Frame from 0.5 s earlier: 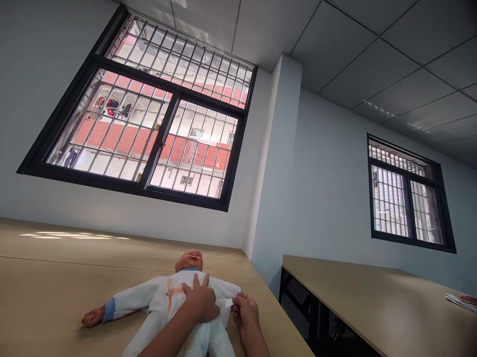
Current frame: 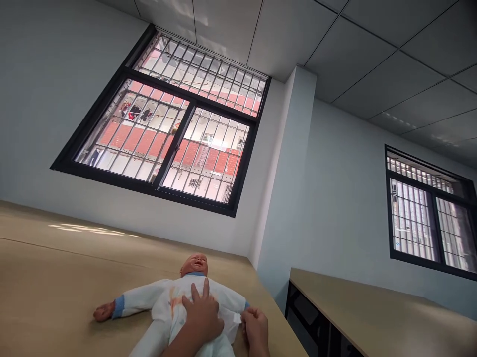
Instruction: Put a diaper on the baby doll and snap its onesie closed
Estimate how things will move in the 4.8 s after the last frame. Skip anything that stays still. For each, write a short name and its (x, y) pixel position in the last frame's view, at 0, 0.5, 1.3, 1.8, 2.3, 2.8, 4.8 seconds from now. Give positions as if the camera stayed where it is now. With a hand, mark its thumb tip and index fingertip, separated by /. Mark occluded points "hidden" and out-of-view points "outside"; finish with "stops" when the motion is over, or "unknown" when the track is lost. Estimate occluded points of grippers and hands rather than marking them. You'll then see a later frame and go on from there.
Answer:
white patterned diaper: (194, 323) (194, 323) (194, 324) (190, 322) (192, 317) (183, 335) (187, 330)
left hand: (219, 325)/(216, 310) (214, 334)/(220, 317) (220, 337)/(222, 291) (216, 311)/(214, 270) (210, 325)/(217, 288) (154, 289)/(160, 288) (167, 308)/(159, 310)

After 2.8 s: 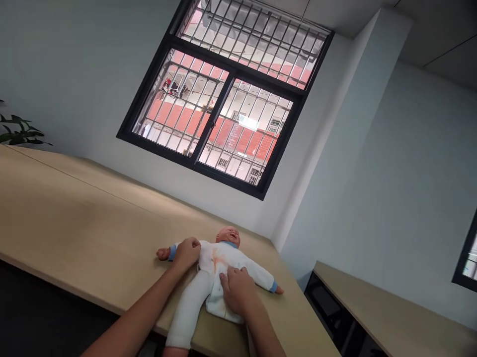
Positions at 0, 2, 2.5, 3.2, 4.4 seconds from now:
left hand: (197, 248)/(201, 248) (208, 265)/(202, 266) (206, 262)/(205, 260) stops
right hand: (224, 274)/(227, 277) (230, 273)/(231, 269) stops

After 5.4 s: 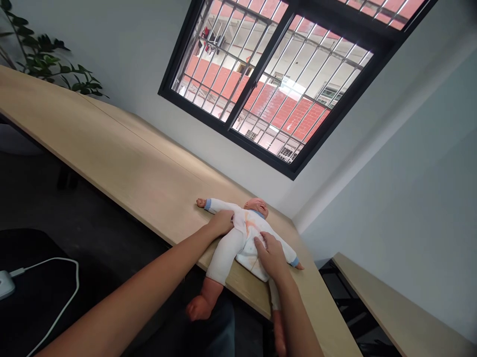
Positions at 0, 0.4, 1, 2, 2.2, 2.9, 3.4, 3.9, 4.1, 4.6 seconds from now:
white patterned diaper: (250, 250) (250, 250) (250, 250) (251, 251) (251, 249) (251, 250) (257, 257) (260, 255) (260, 249) (256, 251)
left hand: (236, 224)/(234, 223) (237, 225)/(234, 224) (237, 226)/(235, 225) (231, 212)/(231, 208) (232, 213)/(233, 212) (220, 217)/(225, 214) (275, 253)/(282, 258) (267, 251)/(272, 239) (265, 230)/(262, 221) (245, 256)/(246, 238)
right hand: (258, 238)/(259, 233) (258, 239)/(259, 233) (258, 239)/(259, 234) (259, 240)/(259, 234) (260, 237)/(259, 233) (247, 230)/(241, 227) (276, 253)/(275, 250) (276, 243)/(276, 244) (273, 231)/(271, 229) (243, 223)/(245, 219)

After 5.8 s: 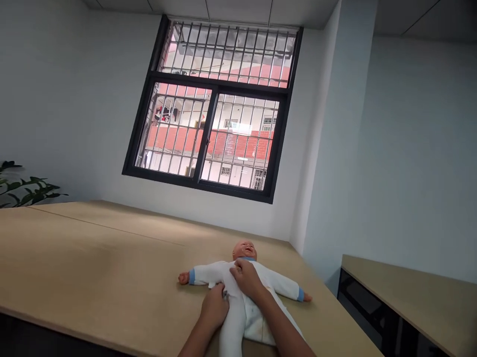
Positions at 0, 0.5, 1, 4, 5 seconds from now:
white patterned diaper: (251, 311) (258, 330) (260, 338) (258, 314) (267, 325)
left hand: (224, 299)/(230, 290) (230, 311)/(236, 309) unknown
right hand: (234, 270)/(235, 272) (238, 286)/(240, 289) (231, 295)/(233, 296) (249, 291)/(243, 292) (262, 298)/(256, 301)

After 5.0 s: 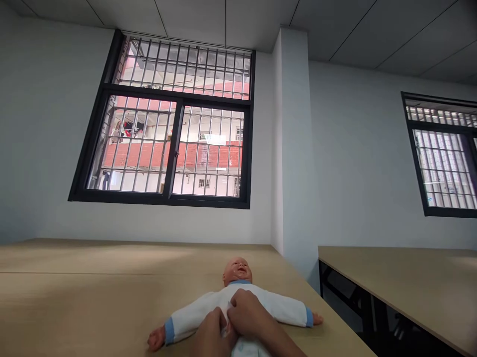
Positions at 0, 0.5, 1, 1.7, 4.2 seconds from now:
white patterned diaper: (244, 345) (249, 353) outside outside outside
left hand: (229, 326)/(225, 330) (229, 332)/(241, 328) (238, 349)/(247, 320) (224, 347)/(220, 324) unknown
right hand: (237, 314)/(232, 319) (245, 307)/(247, 313) (256, 323)/(260, 322) (272, 335)/(270, 339) (274, 331)/(272, 322)

